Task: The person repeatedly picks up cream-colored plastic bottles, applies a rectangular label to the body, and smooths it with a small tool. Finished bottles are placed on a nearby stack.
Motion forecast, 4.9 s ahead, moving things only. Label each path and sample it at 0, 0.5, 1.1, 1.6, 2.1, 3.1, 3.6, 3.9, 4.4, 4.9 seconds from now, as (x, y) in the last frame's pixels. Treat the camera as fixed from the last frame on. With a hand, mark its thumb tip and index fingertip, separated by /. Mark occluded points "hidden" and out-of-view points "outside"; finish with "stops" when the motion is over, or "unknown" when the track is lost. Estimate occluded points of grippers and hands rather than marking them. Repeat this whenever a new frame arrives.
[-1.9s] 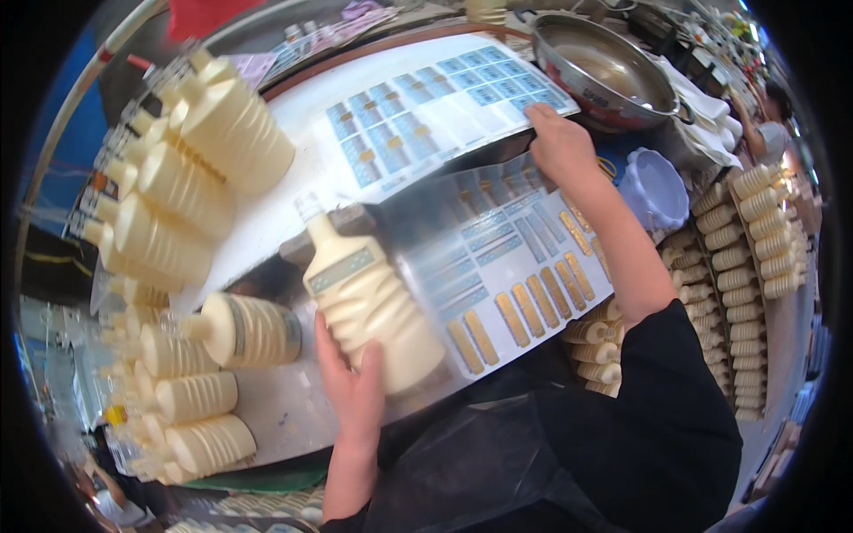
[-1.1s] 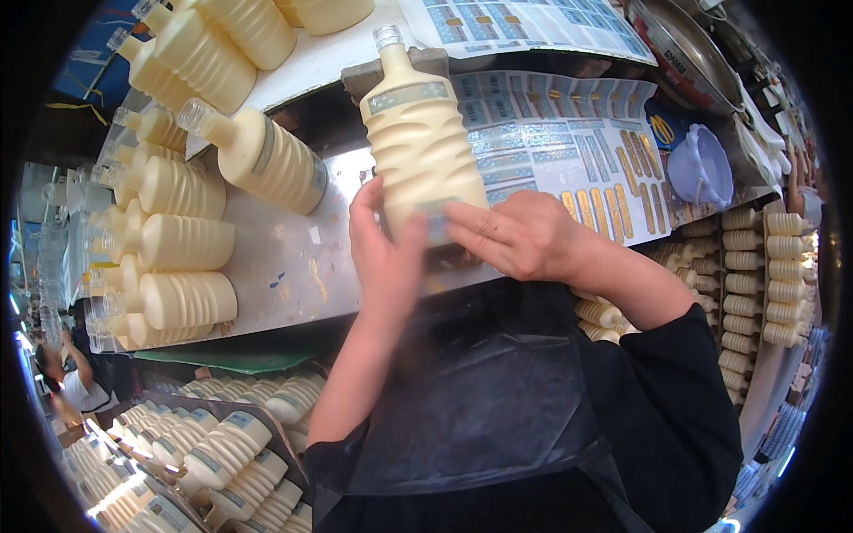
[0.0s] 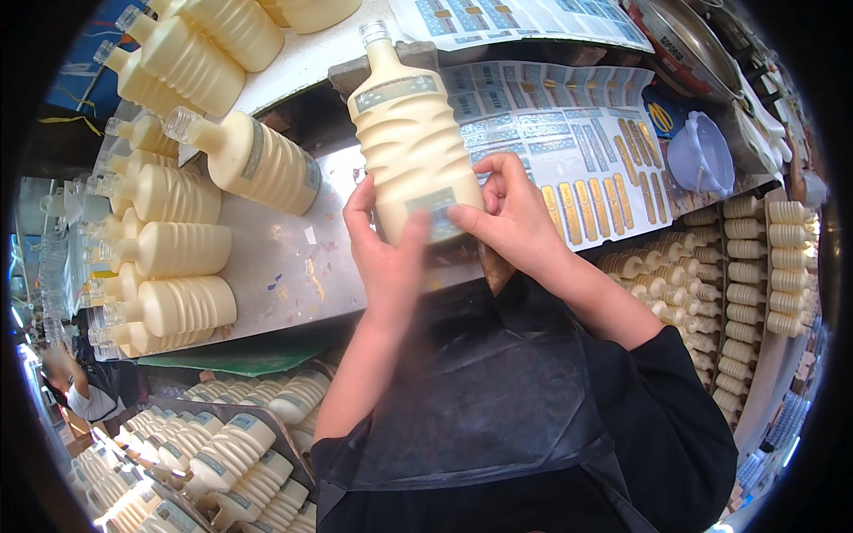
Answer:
cream ribbed bottle with blue label: (412, 147) (411, 147) (414, 148) (412, 146) (414, 146) (417, 143) (414, 142) (415, 143) (418, 150) (415, 171)
flat brown scraper: (496, 269) (497, 264) (496, 264) (464, 183) hidden hidden (477, 178) (476, 180) (474, 183) (522, 168)
small blue barcode label: (433, 215) (434, 213) (434, 213) (435, 213) (434, 209) (432, 202) (442, 210) (435, 207) (441, 218) (457, 251)
left hand: (421, 211)/(370, 179) (416, 218)/(368, 177) (424, 221)/(370, 178) (428, 220)/(370, 177) (382, 214)/(367, 183) (378, 186)/(374, 172) (415, 194)/(373, 175) (367, 177)/(358, 165) (387, 53)/(371, 34) (360, 48)/(349, 53)
right hand: (451, 212)/(481, 170) (456, 204)/(474, 166) (453, 208)/(477, 166) (467, 180)/(462, 157) (462, 236)/(451, 228) (441, 262)/(421, 248) (489, 184)/(496, 149) (448, 263)/(433, 255) (483, 189)/(480, 160) (526, 163)/(529, 133)

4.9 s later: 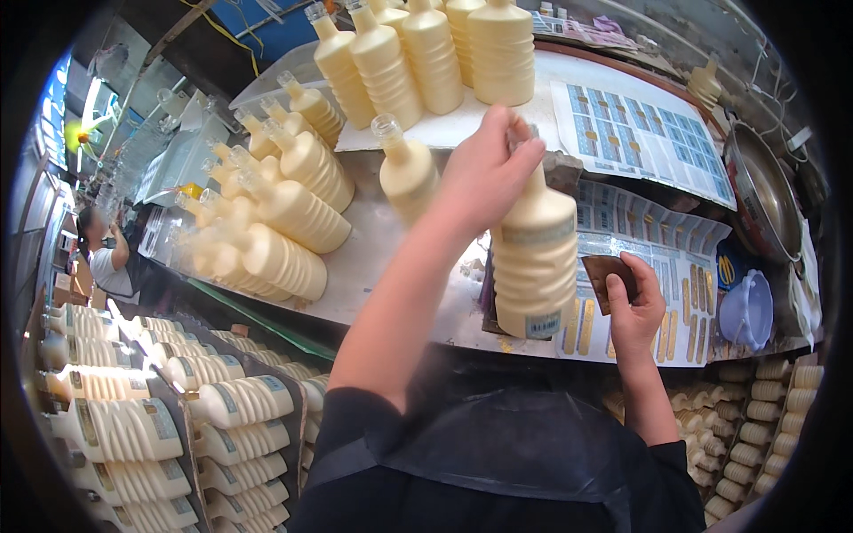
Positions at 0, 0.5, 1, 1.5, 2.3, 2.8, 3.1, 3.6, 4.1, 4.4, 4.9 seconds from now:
cream ribbed bottle with blue label: (534, 253) (345, 259) (358, 195) (355, 183) stops
cream ribbed bottle: (301, 216) (301, 216) (301, 216) (305, 220) (491, 263) (526, 239) (527, 239) (538, 238) stops
flat brown scraper: (606, 280) (619, 271) (625, 272) (605, 268) (577, 345) (575, 306) (606, 323) (606, 356) (604, 389) (605, 376) (584, 268)
gold strip label: (586, 326) (586, 326) (586, 326) (586, 326) (586, 326) (586, 326) (586, 326) (586, 326) (594, 334) (579, 310) (535, 204)
left hand: (534, 146)/(522, 143) (308, 184)/(295, 192) (340, 141)/(328, 138) (265, 172)/(241, 168) (479, 138)/(457, 116) (543, 257)/(495, 203) (534, 263)/(491, 202) (522, 282)/(501, 234) (587, 343)/(594, 328) (582, 311)/(590, 306) (507, 188)/(504, 190)
right hand: (610, 277)/(620, 255) (625, 268)/(632, 243) (628, 269)/(635, 245) (609, 263)/(615, 240) (557, 307)/(557, 245) (552, 257)/(545, 234) (599, 280)/(596, 276) (578, 371)/(581, 353) (597, 337)/(588, 339) (598, 323)/(596, 296) (572, 203)/(567, 213)

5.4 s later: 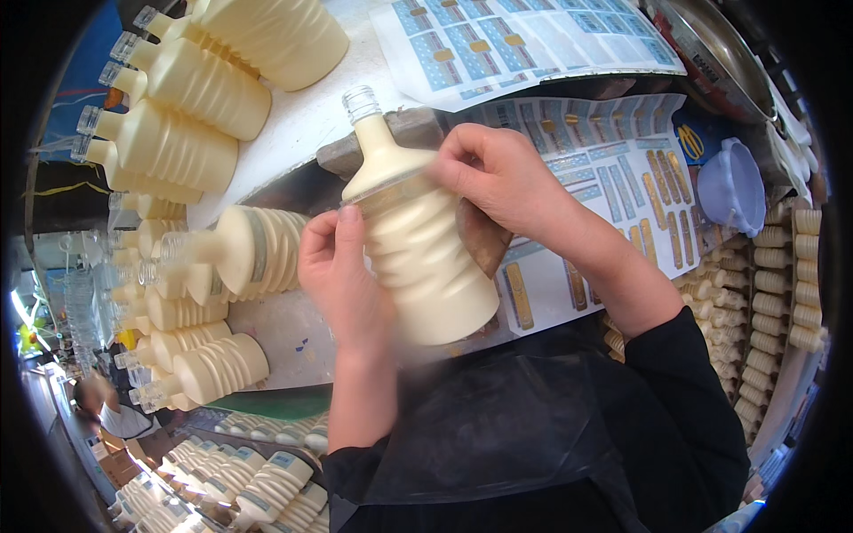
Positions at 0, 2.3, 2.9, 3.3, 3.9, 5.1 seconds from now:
flat brown scraper: (485, 240) (479, 241) (482, 242) (482, 240) (470, 171) (497, 238)
gold strip label: (395, 193) (395, 192) (396, 191) (398, 188) (401, 187) (415, 187)
left hand: (347, 211)/(349, 219) (367, 188)/(351, 177) (372, 185)/(354, 176) (374, 185)/(356, 174) (356, 185)/(362, 171) (353, 185)/(382, 168)
right hand: (431, 164)/(444, 174) (425, 170)/(412, 159) (427, 167)/(411, 157) (425, 164)/(411, 156) (480, 145)/(464, 127) (436, 168)/(437, 155)

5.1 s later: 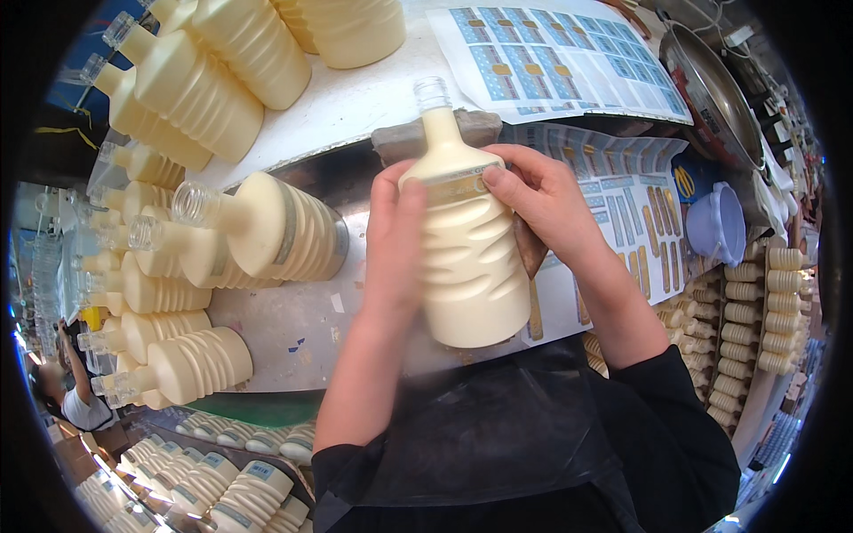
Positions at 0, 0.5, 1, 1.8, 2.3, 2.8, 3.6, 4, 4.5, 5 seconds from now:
gold strip label: (453, 189) (457, 190) (458, 189) (460, 191) (462, 190) (462, 191) (460, 192) (459, 191) (467, 192) (473, 192)
left hand: (401, 175)/(425, 165) (409, 176)/(424, 169) (385, 178)/(421, 168) (396, 180)/(415, 164) (413, 179)/(427, 169) (406, 173)/(427, 170) (401, 174)/(423, 164) (402, 177)/(428, 164) (469, 212)/(425, 165) (440, 188)/(429, 167)
right hand: (485, 173)/(478, 162) (486, 176)/(478, 165) (490, 175)/(479, 164) (491, 171)/(481, 160) (493, 168)/(483, 157) (491, 172)/(481, 160) (490, 173)/(480, 160) (489, 172)/(479, 161) (499, 170)/(483, 160) (502, 173)/(483, 163)

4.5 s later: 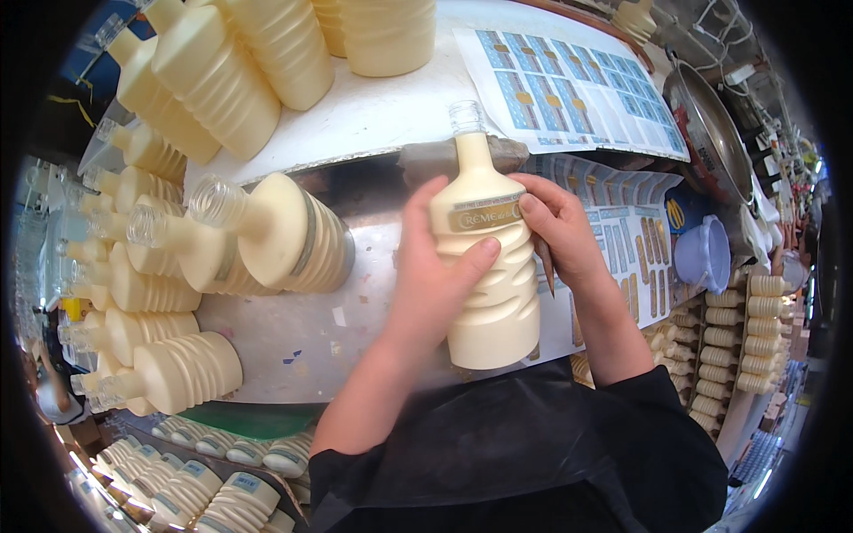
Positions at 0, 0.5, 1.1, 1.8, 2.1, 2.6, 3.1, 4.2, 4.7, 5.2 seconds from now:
cream ribbed bottle: (486, 264) (487, 264) (455, 271) (472, 262) (472, 265) (474, 279) (467, 264) (487, 265) (476, 266) (468, 261)
flat brown scraper: (546, 266) (544, 266) (541, 303) (529, 279) (528, 276) (457, 146) (534, 154) (518, 157) (494, 155) (525, 151)
gold strip label: (484, 215) (488, 214) (440, 224) (467, 214) (461, 211) (459, 213) (457, 215) (483, 207) (456, 212) (462, 209)
left hand: (490, 235)/(443, 184) (461, 209)/(446, 187) (361, 202)/(420, 188) (429, 194)/(437, 185) (407, 186)/(433, 183) (425, 197)/(438, 185) (401, 201)/(435, 188) (461, 203)/(452, 187) (424, 200)/(451, 191) (406, 206)/(439, 195)
right hand: (517, 196)/(498, 184) (519, 199)/(497, 187) (519, 225)/(493, 186) (491, 205)/(480, 184) (501, 195)/(483, 182) (478, 158)/(484, 115) (546, 153)/(547, 111) (535, 156)/(536, 112) (521, 160)/(519, 112) (533, 161)/(539, 118)

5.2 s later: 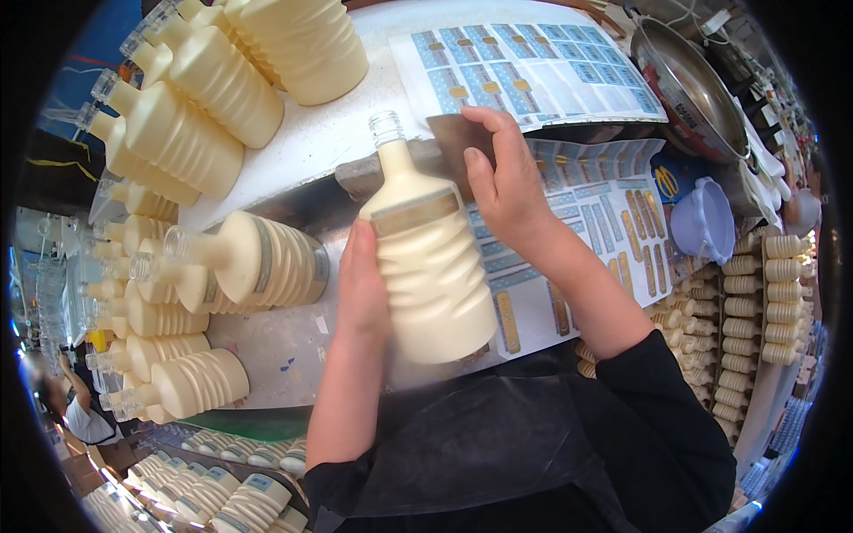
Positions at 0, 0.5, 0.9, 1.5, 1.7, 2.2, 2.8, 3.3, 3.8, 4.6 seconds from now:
cream ribbed bottle: (426, 263) (437, 272) (441, 266) (423, 258) (422, 262) (420, 238) (422, 256) (420, 252) (420, 257) (424, 260)
flat brown scraper: (458, 147) (386, 150) (399, 156) (463, 153) (467, 160) (475, 178) (484, 198) (565, 236) (581, 127) (611, 207)
gold strip label: (414, 213) (412, 210) (410, 208) (406, 204) (402, 204) (403, 202) (404, 199) (397, 201) stops
small blue barcode label: hidden hidden hidden hidden hidden hidden hidden (605, 77) (585, 67) (588, 84)
left hand: (357, 219)/(393, 203) (372, 211)/(399, 186) (388, 207)/(405, 192) (351, 212)/(386, 200) (360, 235)/(383, 218) (409, 270)/(374, 222) (423, 272)/(357, 218) (426, 309)/(366, 261) (444, 327)/(366, 273) (443, 325)/(366, 270)
right hand: (469, 155)/(467, 111) (402, 167)/(397, 115) (420, 160)/(413, 115) (471, 161)/(474, 120) (442, 252)/(432, 230) (365, 261)/(354, 243) (491, 201)/(488, 180) (562, 170)/(552, 175) (587, 85)/(579, 72) (597, 150)/(594, 133)

